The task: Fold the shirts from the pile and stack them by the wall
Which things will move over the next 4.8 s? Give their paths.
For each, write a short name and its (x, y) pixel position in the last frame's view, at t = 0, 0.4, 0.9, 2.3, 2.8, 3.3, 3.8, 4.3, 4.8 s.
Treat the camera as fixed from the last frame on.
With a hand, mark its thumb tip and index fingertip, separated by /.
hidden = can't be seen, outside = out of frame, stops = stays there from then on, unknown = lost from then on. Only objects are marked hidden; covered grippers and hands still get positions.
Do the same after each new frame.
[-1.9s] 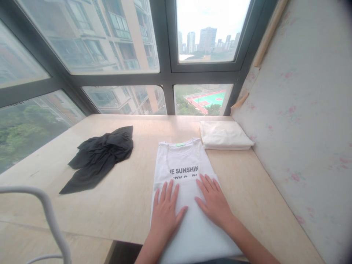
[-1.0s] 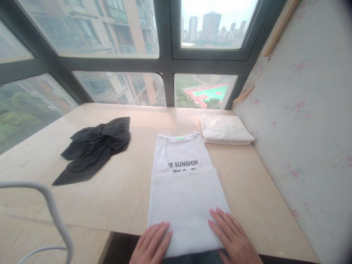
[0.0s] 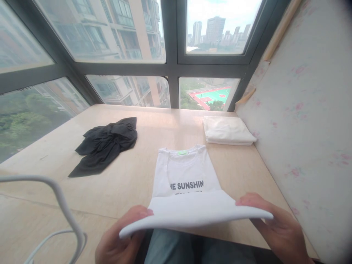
white shirt with black lettering: (188, 194) (184, 167) (184, 171) hidden (227, 143) (223, 123) (228, 125) (229, 128) (229, 128)
left hand: (143, 214)/(143, 208) (161, 148)/(159, 149) (159, 154)/(153, 148) unknown
right hand: (246, 213)/(242, 205) (205, 145)/(206, 141) (208, 150)/(208, 146) unknown

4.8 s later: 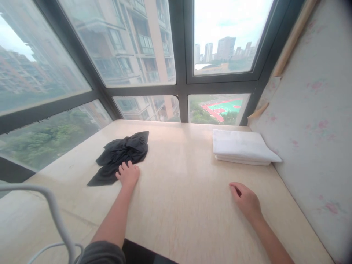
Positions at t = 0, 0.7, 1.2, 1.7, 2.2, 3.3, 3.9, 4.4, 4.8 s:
black sleeveless NICE shirt: (121, 155) (176, 182) (187, 190) (188, 189) (187, 193) (199, 206) (198, 214) (196, 211) (202, 217)
left hand: (151, 165)/(147, 160) (212, 234)/(211, 211) (163, 213)/(170, 199) (171, 207)/(173, 208) (158, 192)/(154, 182) (168, 175)/(171, 166) (167, 171)/(170, 169) (166, 174)/(170, 171) (168, 190)/(175, 187)
right hand: (233, 188)/(229, 186) (231, 188)/(228, 187) (233, 186)/(229, 186) (234, 186)/(230, 187) (232, 186)/(229, 187) (233, 185)/(228, 187) (179, 180)/(176, 180) (196, 205)/(199, 206) (224, 208)/(222, 200)

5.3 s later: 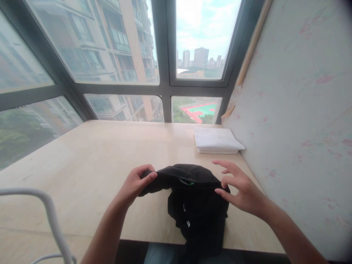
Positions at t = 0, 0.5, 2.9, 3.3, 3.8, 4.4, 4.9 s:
black sleeveless NICE shirt: (197, 202) (198, 205) (162, 171) (163, 178) stops
left hand: (157, 174)/(153, 180) (157, 188)/(154, 190) (131, 115)/(129, 114) (146, 204)/(146, 190) (139, 188)/(142, 176) (115, 229)/(118, 213) (100, 230)/(105, 216)
right hand: (219, 188)/(227, 192) (221, 181)/(217, 176) (181, 110)/(177, 107) (193, 175)/(187, 171) (191, 192)/(186, 180) (220, 209)/(205, 202) (227, 208)/(213, 199)

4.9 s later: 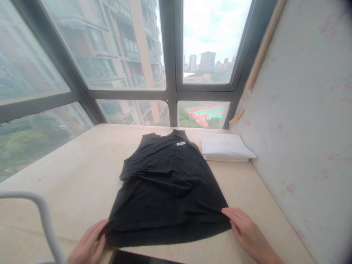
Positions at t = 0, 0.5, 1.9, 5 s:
black sleeveless NICE shirt: (167, 188) (166, 188) (170, 188) (160, 191)
right hand: (237, 224)/(221, 213) (234, 220)/(222, 208) (233, 214)/(229, 204) (224, 235)/(227, 246)

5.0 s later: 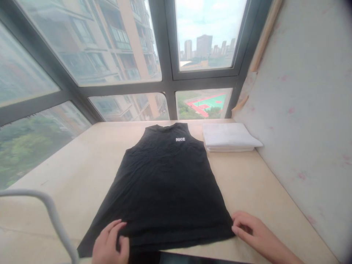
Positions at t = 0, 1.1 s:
left hand: (138, 233)/(140, 222) (236, 234)/(232, 226)
right hand: (233, 226)/(237, 236) (240, 212)/(238, 218)

